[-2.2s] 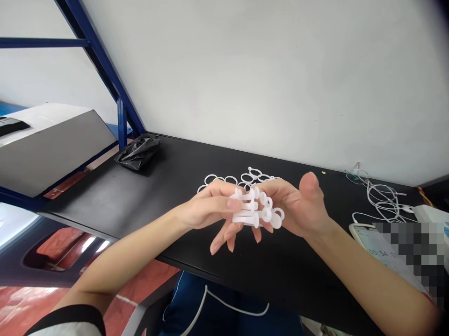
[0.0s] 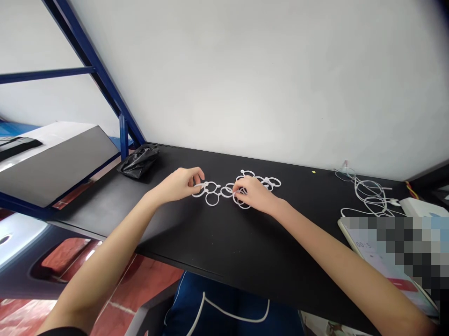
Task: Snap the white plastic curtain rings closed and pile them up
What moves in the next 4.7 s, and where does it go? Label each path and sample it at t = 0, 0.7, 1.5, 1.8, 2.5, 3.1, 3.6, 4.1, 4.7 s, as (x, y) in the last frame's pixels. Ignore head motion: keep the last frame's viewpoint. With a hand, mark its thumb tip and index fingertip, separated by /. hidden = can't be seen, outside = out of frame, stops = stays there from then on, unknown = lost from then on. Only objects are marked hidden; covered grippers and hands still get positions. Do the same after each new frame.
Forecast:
bunch of white curtain rings: hidden hidden (213, 186) (225, 186) (231, 183) (230, 187) (231, 185) (231, 191) (225, 200)
left hand: (201, 187)/(203, 184) (211, 188)/(213, 185) (210, 189)/(214, 185) (225, 183)/(228, 175) (236, 182)/(237, 172) (242, 198)/(246, 194) (240, 205)/(253, 212) (235, 210)/(247, 216) (212, 212)/(202, 222)
right hand: (237, 193)/(235, 197) (232, 195)/(233, 196) (236, 188)/(235, 188) (246, 172)/(245, 172) (235, 182)/(232, 177) (229, 177)/(217, 181) (223, 185)/(212, 185) (229, 183)/(215, 180) (234, 224)/(226, 193)

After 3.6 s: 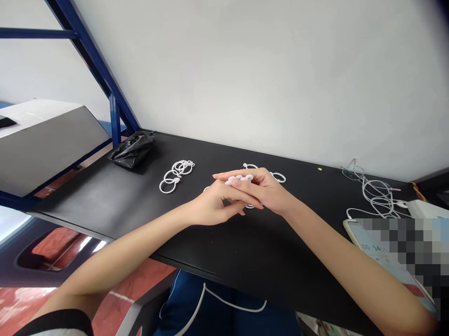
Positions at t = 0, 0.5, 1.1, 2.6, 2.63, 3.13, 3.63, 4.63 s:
bunch of white curtain rings: (239, 181) (239, 188) (234, 200) (238, 186) (239, 187) (241, 193) (242, 211) (239, 221)
left hand: (248, 204)/(263, 213) (242, 210)/(258, 219) (219, 215)/(206, 228) (232, 185)/(226, 175) (232, 185)/(226, 176) (238, 198)/(229, 184) (246, 230)/(245, 231) unknown
right hand: (230, 181)/(216, 180) (238, 179)/(220, 174) (244, 231)/(234, 191) (239, 210)/(234, 189) (238, 211)/(232, 192) (244, 218)/(235, 209) (254, 243)/(243, 231) (273, 167)/(261, 235)

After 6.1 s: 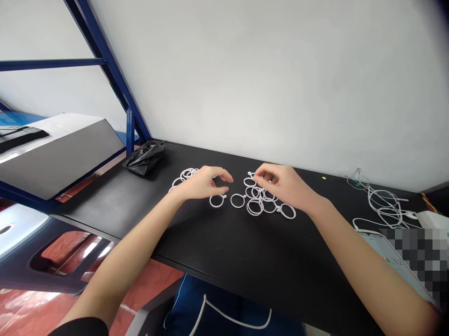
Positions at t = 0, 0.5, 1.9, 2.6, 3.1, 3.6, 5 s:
bunch of white curtain rings: hidden hidden (248, 195) (240, 197) (244, 201) (239, 209) (234, 199)
left hand: (224, 186)/(229, 181) (225, 198)/(235, 195) (247, 190)/(243, 190) (247, 197)/(243, 186) (248, 199)/(247, 186) (250, 205)/(252, 189) (248, 196)/(243, 203)
right hand: (256, 178)/(256, 183) (262, 207)/(252, 205) (260, 199)/(257, 203) (255, 200)/(249, 202) (245, 198)/(244, 197) (247, 199)/(247, 208) (243, 195)/(248, 193)

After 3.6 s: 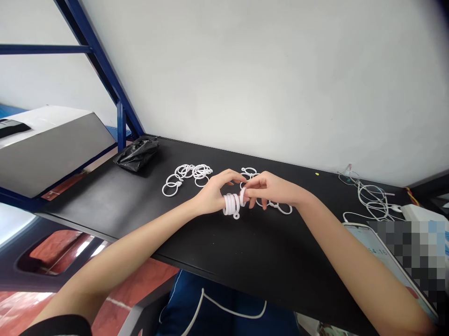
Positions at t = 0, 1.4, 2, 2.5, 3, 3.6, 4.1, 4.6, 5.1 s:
bunch of white curtain rings: (234, 203) (229, 194) (223, 190) (224, 196) (230, 198) (232, 200) (227, 211) (230, 207) (229, 208)
left hand: (245, 200)/(248, 184) (243, 191)/(238, 198) (241, 185)/(241, 197) (245, 197)/(251, 214) (240, 202)/(248, 184) (244, 201)/(255, 188) (245, 220)/(259, 203) (248, 212)/(262, 196) (248, 215)/(263, 196)
right hand: (242, 194)/(242, 203) (238, 190)/(243, 187) (230, 210)/(229, 200) (222, 213)/(221, 213) (226, 215)/(233, 219) (236, 209)/(228, 203) (231, 212)/(234, 235) (234, 208)/(236, 215) (230, 217)/(229, 215)

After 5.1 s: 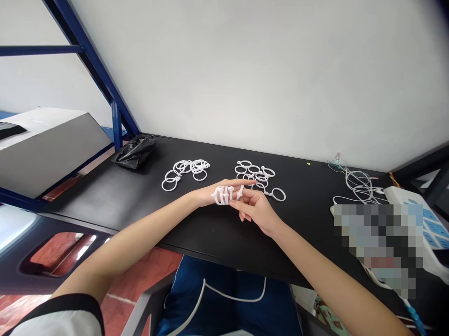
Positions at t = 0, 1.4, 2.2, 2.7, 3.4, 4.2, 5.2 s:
bunch of white curtain rings: (227, 194) (230, 191) (223, 192) (230, 193) (233, 204) (233, 195) (233, 192)
left hand: (245, 199)/(258, 183) (243, 188)/(249, 185) (243, 192)/(251, 186) (244, 196)/(249, 187) (239, 205)/(251, 191) (236, 187)/(239, 184) (231, 193)/(241, 195)
right hand: (228, 201)/(228, 201) (236, 195)/(240, 184) (231, 195)/(229, 196) (220, 211)/(226, 199) (225, 201)/(227, 212) (225, 199)/(220, 201) (231, 196)/(224, 206)

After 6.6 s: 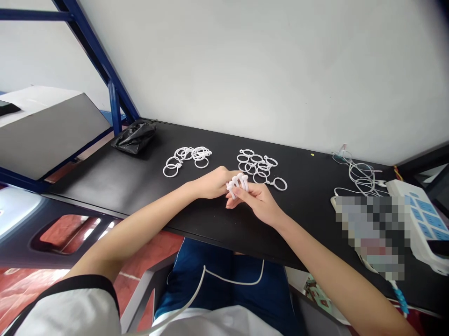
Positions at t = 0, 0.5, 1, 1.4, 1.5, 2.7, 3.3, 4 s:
bunch of white curtain rings: (237, 183) (238, 177) (246, 173) (241, 163) (228, 147) (215, 153) stops
left hand: (239, 188)/(242, 189) (240, 183)/(229, 190) (247, 181)/(241, 182) (242, 162)/(239, 170) (230, 146)/(227, 154) (221, 151)/(216, 156) (246, 172)/(247, 174) (240, 172)/(243, 175)
right hand: (233, 189)/(227, 199) (237, 184)/(229, 190) (246, 179)/(249, 180) (248, 170)/(245, 165) (252, 167)/(249, 162) (274, 165)/(277, 164) (289, 181)/(279, 178) (284, 189)/(283, 188)

